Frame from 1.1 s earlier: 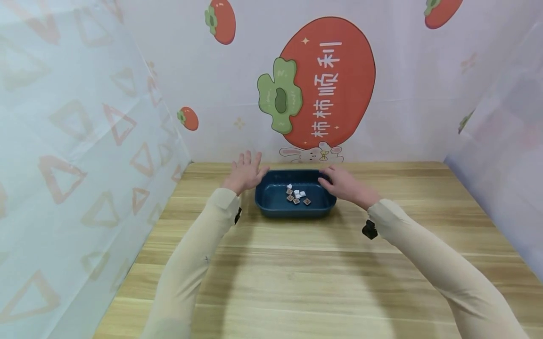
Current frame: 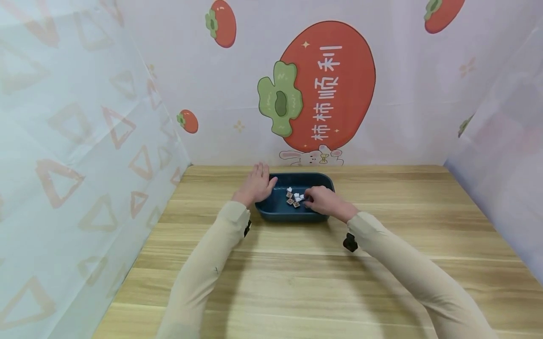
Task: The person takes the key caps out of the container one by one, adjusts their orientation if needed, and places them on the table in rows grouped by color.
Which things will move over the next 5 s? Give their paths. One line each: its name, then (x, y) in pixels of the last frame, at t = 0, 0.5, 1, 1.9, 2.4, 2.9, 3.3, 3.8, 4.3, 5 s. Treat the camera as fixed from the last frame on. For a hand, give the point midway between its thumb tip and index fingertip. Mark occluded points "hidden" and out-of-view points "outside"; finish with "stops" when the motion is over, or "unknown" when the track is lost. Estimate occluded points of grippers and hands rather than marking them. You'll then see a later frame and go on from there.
brown key cap: hidden hidden hidden hidden (307, 192) (314, 192) (326, 189) (338, 188) (346, 193) (354, 200)
right hand: (304, 203) (303, 204) (303, 206) (303, 200) (306, 193) (314, 194) (326, 190) (338, 189) (347, 195) (355, 202)

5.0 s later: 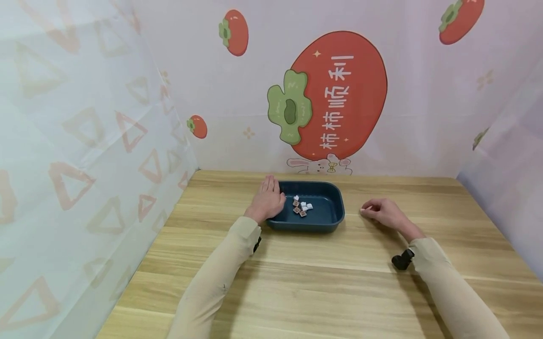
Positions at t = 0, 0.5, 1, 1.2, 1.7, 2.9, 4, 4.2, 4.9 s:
right hand: (363, 212) (364, 211) (361, 207) (355, 204) (341, 199) (311, 210) (299, 215) stops

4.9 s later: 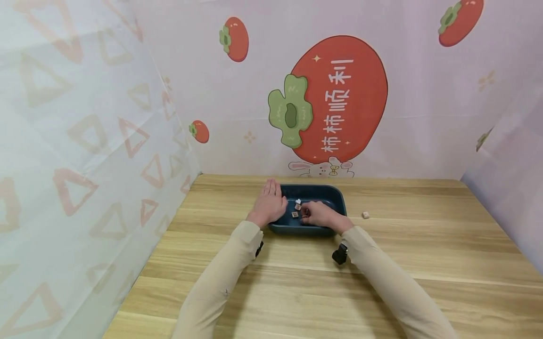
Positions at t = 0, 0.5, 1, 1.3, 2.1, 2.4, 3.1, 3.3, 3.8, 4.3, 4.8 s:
brown key cap: (304, 214) (305, 213) (310, 210) (316, 209) (336, 209) (345, 211) (363, 219) (368, 221) (370, 224) (369, 225) hidden
right hand: (301, 220) (303, 214) (309, 212) (315, 212) (335, 212) (344, 215) (363, 221) (367, 223) (369, 226) (369, 227) (366, 222)

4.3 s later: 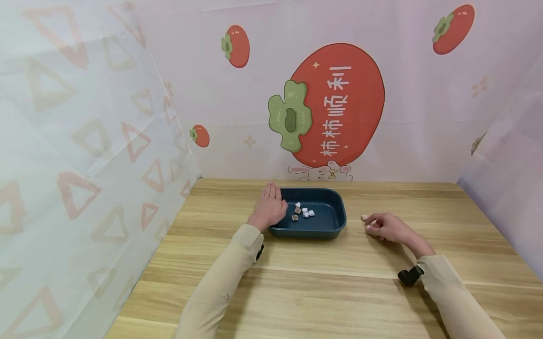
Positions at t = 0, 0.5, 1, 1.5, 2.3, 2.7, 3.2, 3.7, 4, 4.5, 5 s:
right hand: (368, 229) (365, 224) (350, 219) (334, 217) (315, 216) (309, 217) (301, 218) (293, 219) stops

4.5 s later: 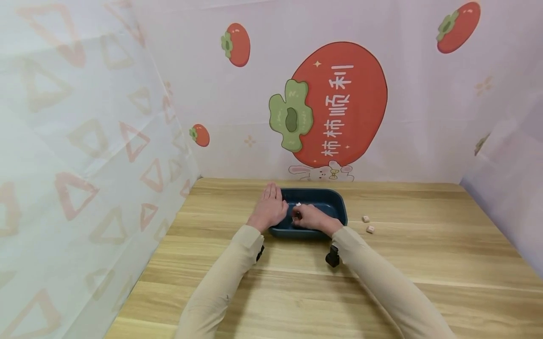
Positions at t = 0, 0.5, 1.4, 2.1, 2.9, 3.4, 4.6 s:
brown key cap: (295, 218) (299, 218) (310, 214) (322, 209) (342, 208) (355, 215) (369, 237)
right hand: (292, 222) (296, 220) (307, 216) (321, 213) (342, 211) (354, 219) (371, 240)

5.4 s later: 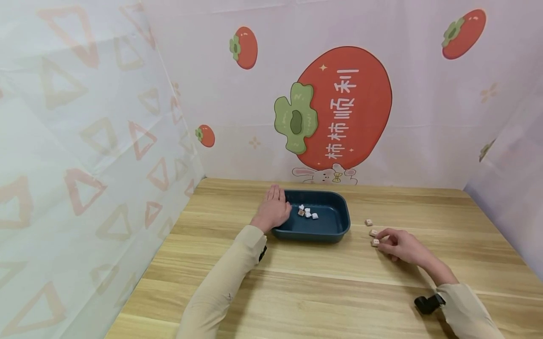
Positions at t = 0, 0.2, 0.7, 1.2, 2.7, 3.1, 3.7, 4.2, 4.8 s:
right hand: (379, 245) (378, 243) (370, 234) (355, 226) (320, 218) (312, 216) (306, 215) (303, 215) (300, 212)

